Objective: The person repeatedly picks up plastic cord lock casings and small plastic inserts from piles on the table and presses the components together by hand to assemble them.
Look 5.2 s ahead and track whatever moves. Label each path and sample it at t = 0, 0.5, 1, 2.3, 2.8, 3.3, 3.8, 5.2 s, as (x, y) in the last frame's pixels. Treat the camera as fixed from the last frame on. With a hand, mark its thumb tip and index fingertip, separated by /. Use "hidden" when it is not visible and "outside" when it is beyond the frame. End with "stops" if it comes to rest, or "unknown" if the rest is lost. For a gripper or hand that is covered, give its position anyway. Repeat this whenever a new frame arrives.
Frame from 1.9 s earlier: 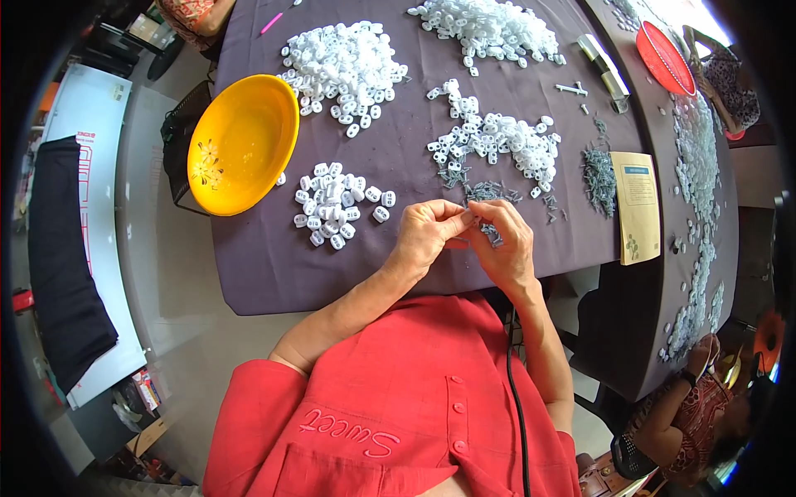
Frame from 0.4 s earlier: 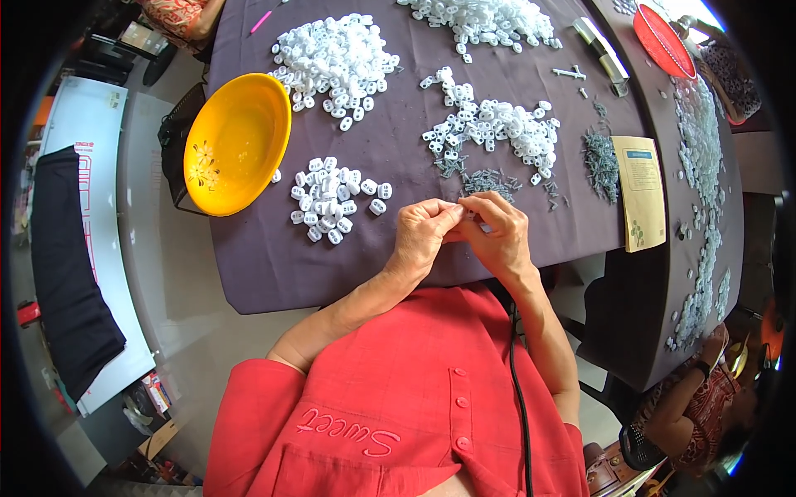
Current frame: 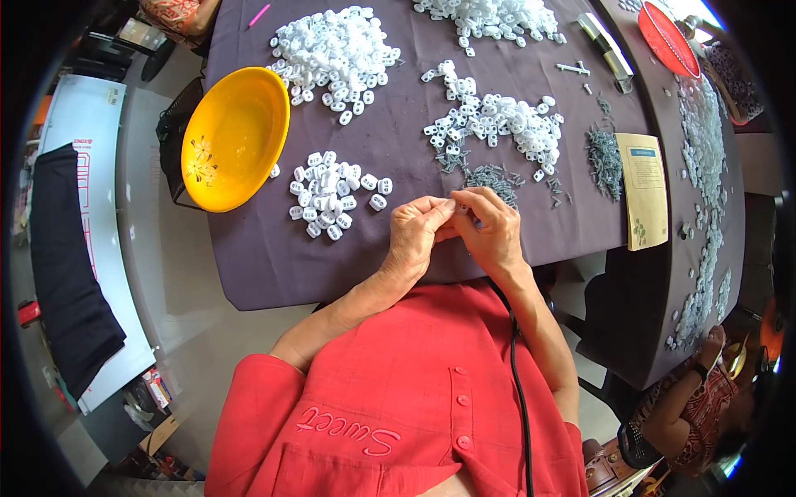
white cord lock with grey insert: (459, 207) (411, 211) (394, 207) stops
left hand: (446, 200)/(455, 205) (408, 201)/(407, 213) (393, 200)/(378, 208) (455, 196)/(455, 199) (451, 195)/(452, 203) (454, 191)/(456, 205) (458, 195)/(457, 198) (455, 199)/(456, 201)
right hand: (459, 211)/(458, 197) (484, 197)/(482, 194) (464, 217)/(466, 213) (471, 198)/(473, 192) (469, 202)/(472, 191) (472, 199)/(475, 189) (475, 191)/(477, 184) (469, 198)/(463, 206)

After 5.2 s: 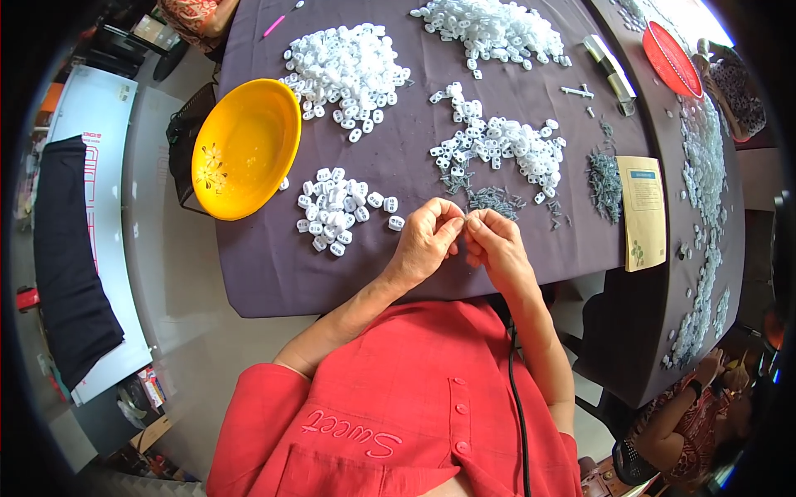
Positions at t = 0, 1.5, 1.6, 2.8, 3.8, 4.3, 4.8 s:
small grey plastic insert: (465, 217) (464, 219) (464, 220) (465, 225) (475, 207) (481, 197) (476, 206)
left hand: (459, 218)/(459, 220) (457, 215)/(460, 227) (457, 215)/(460, 228) (464, 227)/(467, 233) (456, 156)/(452, 152) (473, 197)/(477, 190) (471, 202)/(474, 197)
right hand: (472, 217)/(466, 225) (470, 226)/(470, 224) (471, 226)/(471, 224) (480, 232)/(476, 225) (509, 218)/(509, 216) (490, 208)/(489, 204) (483, 211)/(480, 207)

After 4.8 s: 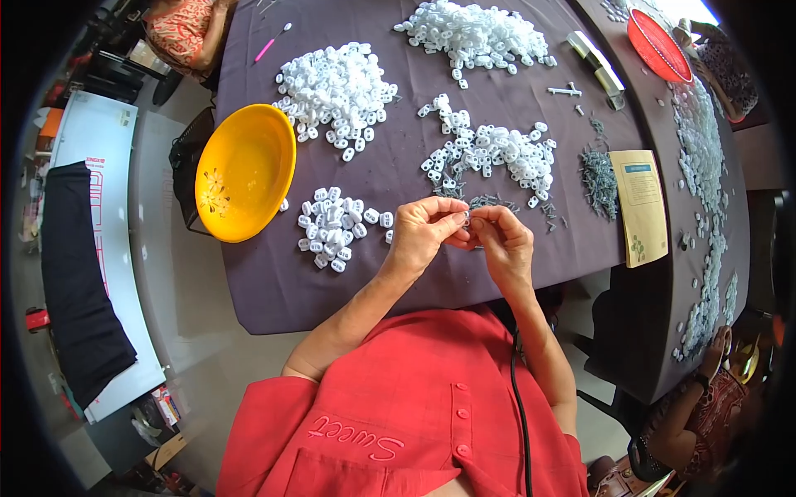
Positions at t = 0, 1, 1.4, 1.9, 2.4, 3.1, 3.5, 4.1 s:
small grey plastic insert: (469, 215) (473, 217) (477, 220) (477, 223) (476, 226) (470, 231) (472, 227) (461, 228)
left hand: (463, 212)/(466, 207) (468, 214)/(471, 209) (471, 218)/(474, 215) (472, 220)/(475, 215) (470, 223)/(473, 218) (466, 229)/(469, 223) (468, 227)/(470, 221) (460, 229)/(461, 221)
right hand: (476, 220)/(473, 216) (480, 222)/(476, 218) (483, 226)/(483, 226) (482, 231)/(479, 224) (483, 232)/(480, 229) (479, 241)/(476, 236) (481, 235)/(479, 231) (520, 220)/(520, 214)

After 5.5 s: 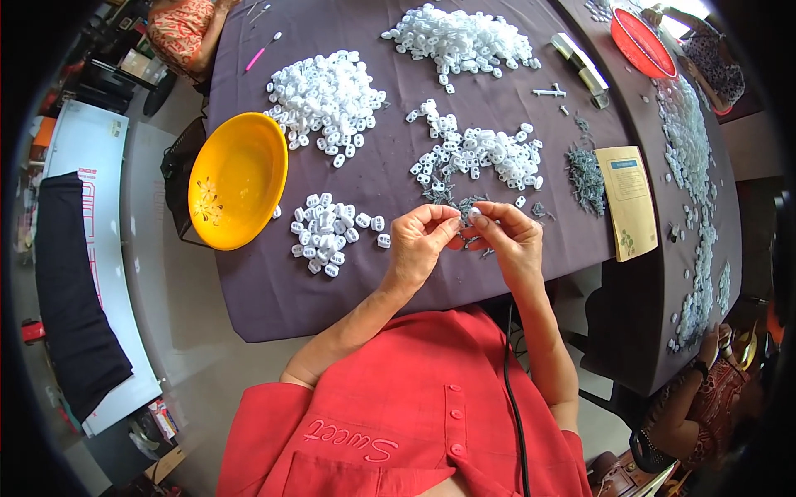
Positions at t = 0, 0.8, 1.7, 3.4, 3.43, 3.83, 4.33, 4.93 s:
white cord lock casing: (474, 215) (472, 216) (467, 217) (464, 232) (465, 232) (461, 235) (453, 232) (453, 231)
left hand: (458, 219)/(459, 215) (463, 217)/(465, 214) (454, 213)/(456, 214) (457, 227)/(463, 229) (456, 227)/(462, 229) (452, 228)/(457, 232) (445, 226)/(450, 230) (441, 224)/(450, 226)
right hand: (479, 217)/(474, 207) (474, 219)/(471, 210) (467, 226)/(471, 206) (465, 237)/(464, 222) (465, 237)/(464, 223) (460, 239)/(460, 226) (456, 237)/(454, 224) (454, 238)/(453, 218)

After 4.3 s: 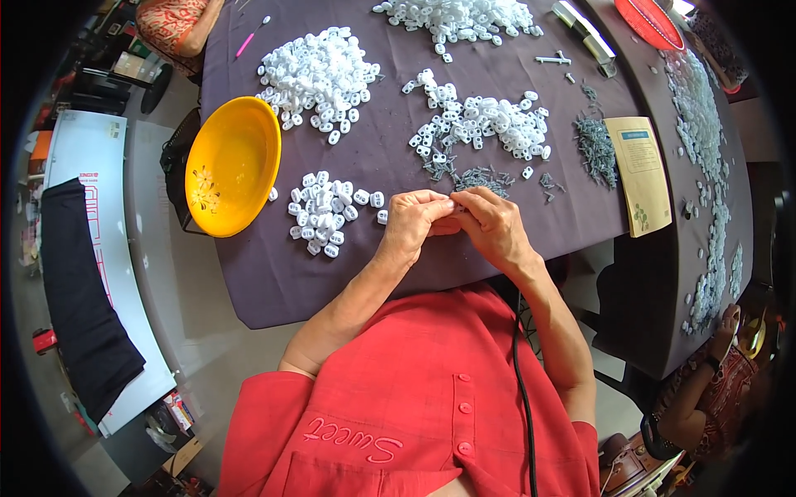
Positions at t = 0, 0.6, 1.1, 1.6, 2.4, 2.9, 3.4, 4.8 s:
left hand: (449, 200)/(455, 204) (445, 198)/(454, 200) (452, 201)/(459, 203) (452, 205)/(459, 205) (459, 199)/(464, 200) (459, 205)/(462, 207) (466, 208)/(468, 210) (458, 202)/(461, 201)
right hand: (460, 211)/(458, 197) (459, 212)/(457, 192) (460, 215)/(459, 198) (459, 216)/(458, 201) (469, 207)/(463, 193) (468, 204)/(462, 195) (476, 199)/(471, 192) (467, 216)/(468, 195)

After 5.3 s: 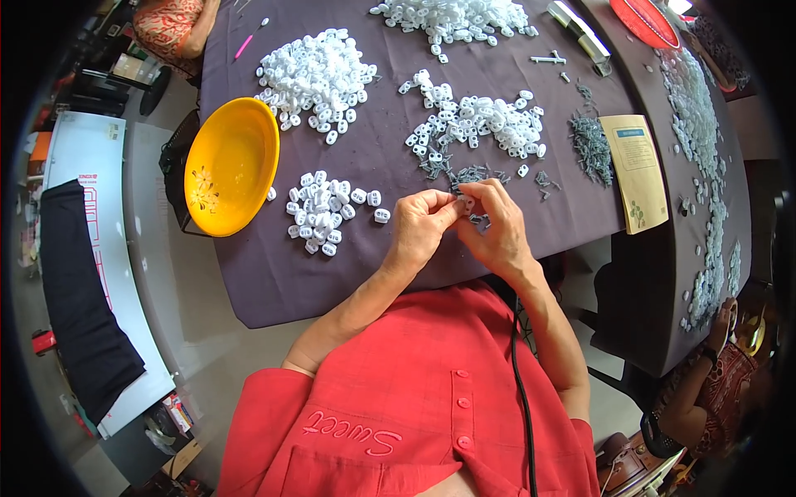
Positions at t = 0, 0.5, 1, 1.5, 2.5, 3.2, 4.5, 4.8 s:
white cord lock casing: (465, 204) (466, 212) (466, 213) (460, 217) (455, 212) (443, 194) (431, 195) (431, 195)
left hand: (462, 202)/(464, 202) (456, 202)/(464, 207) (457, 206)/(464, 210) (452, 212)/(459, 215) (445, 202)/(454, 207) (441, 201)/(442, 203) (431, 216)/(433, 215) (434, 220)/(437, 218)
right hand: (465, 211)/(465, 191) (461, 215)/(463, 196) (464, 216)/(462, 201) (459, 221)/(457, 208) (459, 218)/(452, 197) (447, 193)/(443, 189) (540, 161)/(539, 152) (541, 150)/(544, 138)

